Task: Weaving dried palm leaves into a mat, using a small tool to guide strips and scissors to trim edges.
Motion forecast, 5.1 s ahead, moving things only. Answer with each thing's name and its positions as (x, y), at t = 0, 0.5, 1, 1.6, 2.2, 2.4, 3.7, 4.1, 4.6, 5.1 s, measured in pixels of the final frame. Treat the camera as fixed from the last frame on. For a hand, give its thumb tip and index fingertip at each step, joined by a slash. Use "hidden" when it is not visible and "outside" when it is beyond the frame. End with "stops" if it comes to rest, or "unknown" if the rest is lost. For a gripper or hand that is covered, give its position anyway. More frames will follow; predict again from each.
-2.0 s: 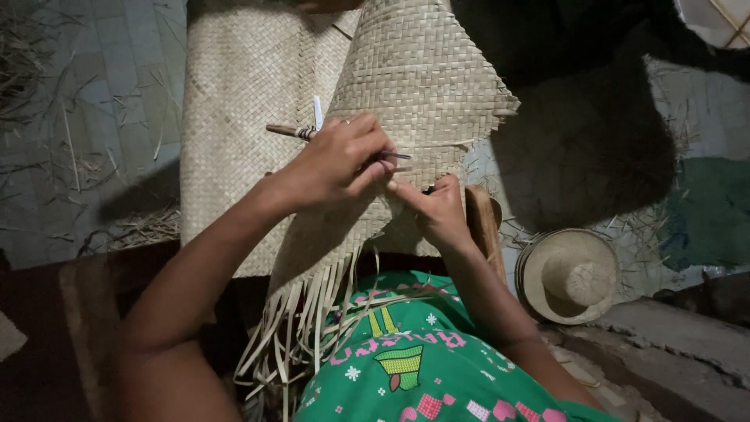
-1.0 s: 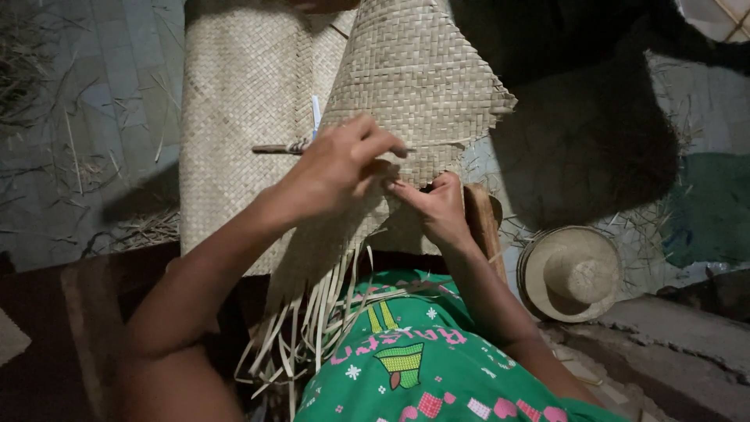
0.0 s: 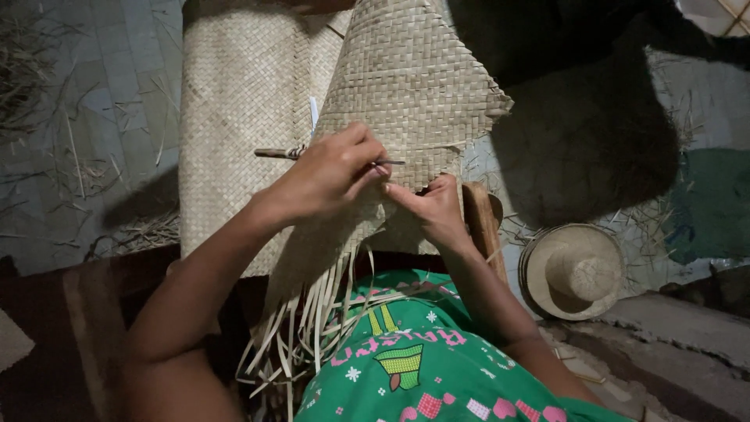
wooden-handled weaving tool: (299, 154) (278, 173) (292, 162) (286, 163) (292, 168) (272, 160) (266, 176) (260, 188) (287, 166) (280, 189)
left hand: (380, 174)/(376, 176) (374, 177)/(355, 177) (382, 172)/(364, 175) (384, 174)/(358, 177) (379, 174)/(362, 176) (385, 143)/(366, 139) (366, 176)/(368, 182) (367, 174)/(360, 191) (374, 174)/(378, 174) (375, 182)/(386, 176)
right hand: (381, 192)/(407, 211) (379, 194)/(406, 212) (379, 195)/(400, 211) (384, 191)/(396, 197) (373, 191)/(392, 206) (372, 187)/(394, 200) (365, 183)/(397, 211) (379, 187)/(408, 218) (370, 184)/(407, 213) (380, 189)/(409, 213)

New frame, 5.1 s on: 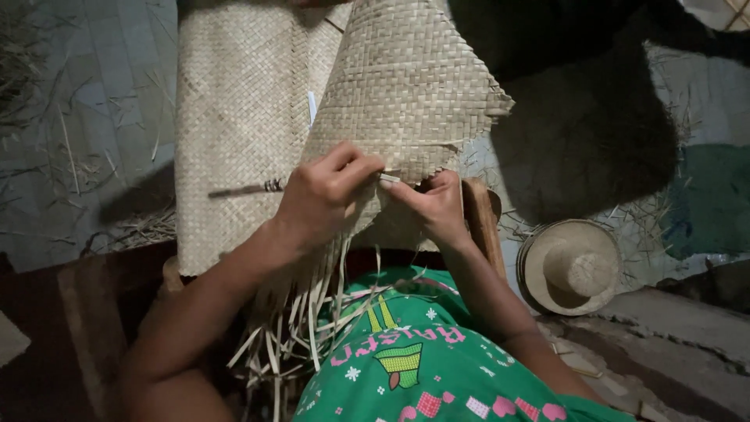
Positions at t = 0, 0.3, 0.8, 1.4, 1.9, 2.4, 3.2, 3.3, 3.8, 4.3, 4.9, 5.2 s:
wooden-handled weaving tool: (278, 185) (270, 172) (272, 176) (366, 145) (280, 184) (279, 197) (281, 195) (281, 195) (362, 161) (364, 166) (361, 165) (356, 162)
left hand: (373, 178)/(384, 173) (358, 180)/(375, 172) (372, 177)/(378, 162) (378, 171)/(368, 172) (380, 174)/(371, 171) (379, 168)/(371, 168) (383, 168)/(381, 168) (385, 167)/(382, 164) (375, 157)/(368, 163) (377, 161)/(370, 165) (369, 156)/(365, 162) (368, 157)/(362, 159)
right hand: (378, 186)/(408, 210) (371, 183)/(399, 207) (384, 183)/(394, 188) (363, 179)/(399, 209) (365, 181)/(397, 210) (367, 185)/(403, 213) (394, 180)/(398, 201) (392, 177)/(403, 204) (392, 168)/(405, 195) (388, 168)/(405, 193) (390, 181)/(418, 202) (377, 180)/(403, 206)

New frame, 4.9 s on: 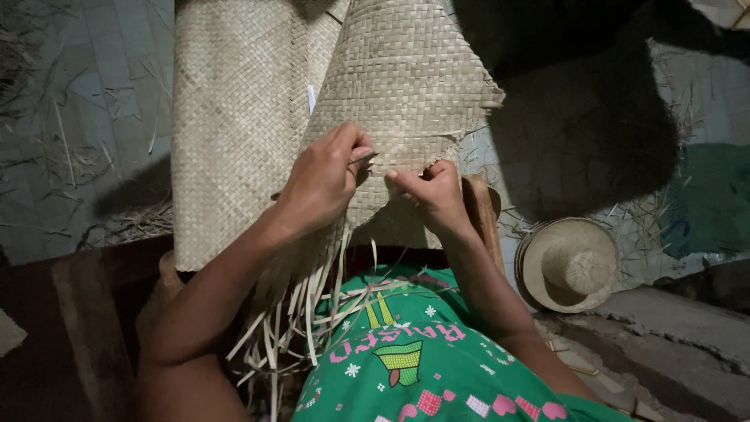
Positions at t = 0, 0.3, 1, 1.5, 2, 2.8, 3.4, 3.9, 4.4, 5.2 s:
woven palm leaf mat: (384, 100) (384, 101) (383, 100) (385, 97) (382, 95) (378, 98) (373, 88) stops
wooden-handled weaving tool: (361, 159) (356, 156) (275, 189) (278, 181) (269, 194) (281, 202) (276, 209) (273, 221) (272, 219) (285, 198)
left hand: (369, 150)/(365, 156) (369, 150)/(362, 153) (373, 180)/(377, 145) (379, 162)/(377, 156) (374, 194)/(368, 184) (369, 192)/(367, 189) (370, 193)/(359, 174) (351, 180)/(356, 160) (346, 177)/(358, 156) (367, 169)/(364, 165)
right hand: (390, 176)/(418, 197) (377, 175)/(403, 201) (377, 173)/(388, 175) (399, 161)/(406, 171) (389, 153)/(412, 187) (399, 149)/(416, 148) (391, 166)/(420, 143) (383, 165)/(407, 143) (382, 163)/(407, 142) (381, 166)/(408, 151)

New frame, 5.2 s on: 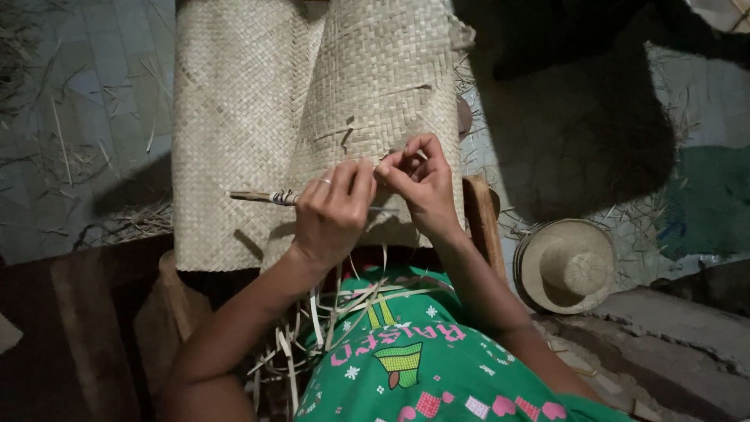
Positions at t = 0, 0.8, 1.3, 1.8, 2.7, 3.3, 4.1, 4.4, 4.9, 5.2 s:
woven palm leaf mat: (370, 89) (340, 73) (326, 119) (324, 142) (333, 144) (332, 142) (279, 78) (260, 61) (244, 65) (243, 64)
wooden-handled weaving tool: (287, 198) (249, 223) (283, 168) (254, 158) (286, 129) (280, 123) (225, 117) (206, 131) (214, 141) (211, 146)
left hand: (370, 169)/(367, 165) (343, 182)/(337, 152) (289, 175)/(293, 152) (277, 146)/(288, 144) (294, 139)/(297, 154) (293, 135)/(296, 151) (245, 130)/(252, 142) (236, 131)/(233, 157) (231, 142)/(237, 165) (235, 147)/(234, 175)
right hand: (384, 167)/(410, 151) (342, 124)/(343, 118) (319, 148)/(326, 132) (320, 153)/(316, 139) (317, 155)/(314, 146) (313, 150)/(313, 139) (327, 75)/(327, 63) (263, 108)/(265, 96) (257, 109)/(250, 106) (256, 114)/(254, 108)

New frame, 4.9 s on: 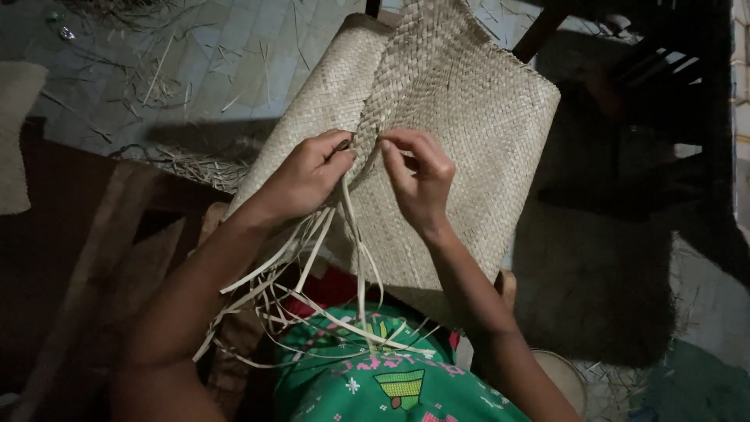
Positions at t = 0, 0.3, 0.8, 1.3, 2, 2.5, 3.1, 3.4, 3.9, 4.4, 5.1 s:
woven palm leaf mat: (398, 105) (398, 105) (397, 101) (419, 118) (468, 163) (472, 166) (472, 168) (467, 167) (455, 183) (470, 187) (498, 214)
wooden-handled weaving tool: (341, 145) (338, 148) (335, 150) (296, 211) (357, 196) (374, 203) (370, 205) (327, 188) hidden hidden hidden
left hand: (353, 152)/(346, 171) (355, 158)/(341, 178) (349, 157)/(336, 177) (384, 184)/(386, 172) (443, 207)/(438, 207) (464, 220)/(467, 203) (457, 209)/(456, 203) (427, 177)/(419, 167) (294, 158)/(296, 158) (215, 264)/(229, 229) (307, 290)/(300, 311)
right hand: (386, 139)/(384, 135) (382, 142)/(383, 137) (374, 139)/(389, 130) (442, 170)/(430, 151) (457, 228)/(482, 239) (455, 227)/(475, 240) (443, 223)/(467, 231) (451, 226)/(476, 230) (473, 232)/(494, 234) (562, 273)/(582, 274) (565, 234)/(584, 231)

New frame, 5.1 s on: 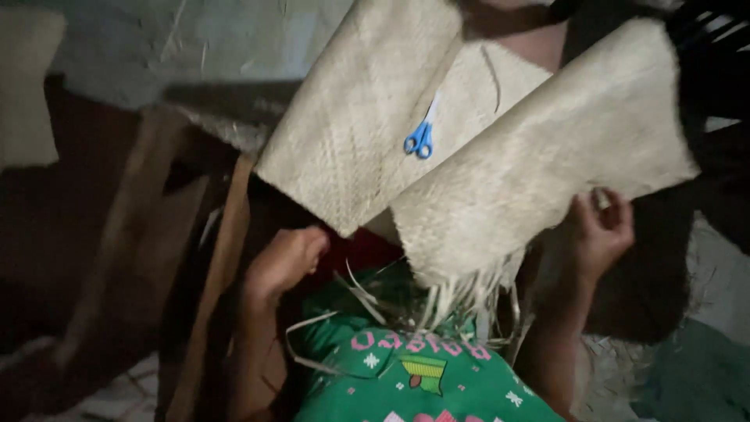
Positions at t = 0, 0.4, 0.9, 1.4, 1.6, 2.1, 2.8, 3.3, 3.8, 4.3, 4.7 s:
woven palm leaf mat: (516, 170) (505, 146) (503, 140) (502, 123) (496, 118) (475, 120) (464, 117) (462, 116) (467, 106) (454, 107) (452, 108)
blue-handled scissors: (424, 127) (424, 127) (433, 125) (430, 83) (452, 103) (467, 171) (466, 169) (452, 186) stops
left hand: (322, 242)/(315, 262) (426, 143)/(412, 119) (426, 137)/(419, 128) (413, 83)/(410, 75) (443, 122)/(432, 110) (458, 197)/(452, 199) (472, 193)/(475, 178) (455, 200)/(472, 168) (452, 140)/(465, 120) (435, 138)/(451, 123) (424, 137)/(440, 118)
right hand: (582, 194)/(601, 190) (522, 205)/(555, 194) (513, 187)/(536, 162) (536, 169)/(550, 157) (556, 154)/(567, 150) (503, 122)/(512, 107) (479, 127)/(483, 128) (474, 126)/(476, 123) (472, 124)/(478, 131) (468, 124)/(472, 132) (465, 125)/(472, 132)

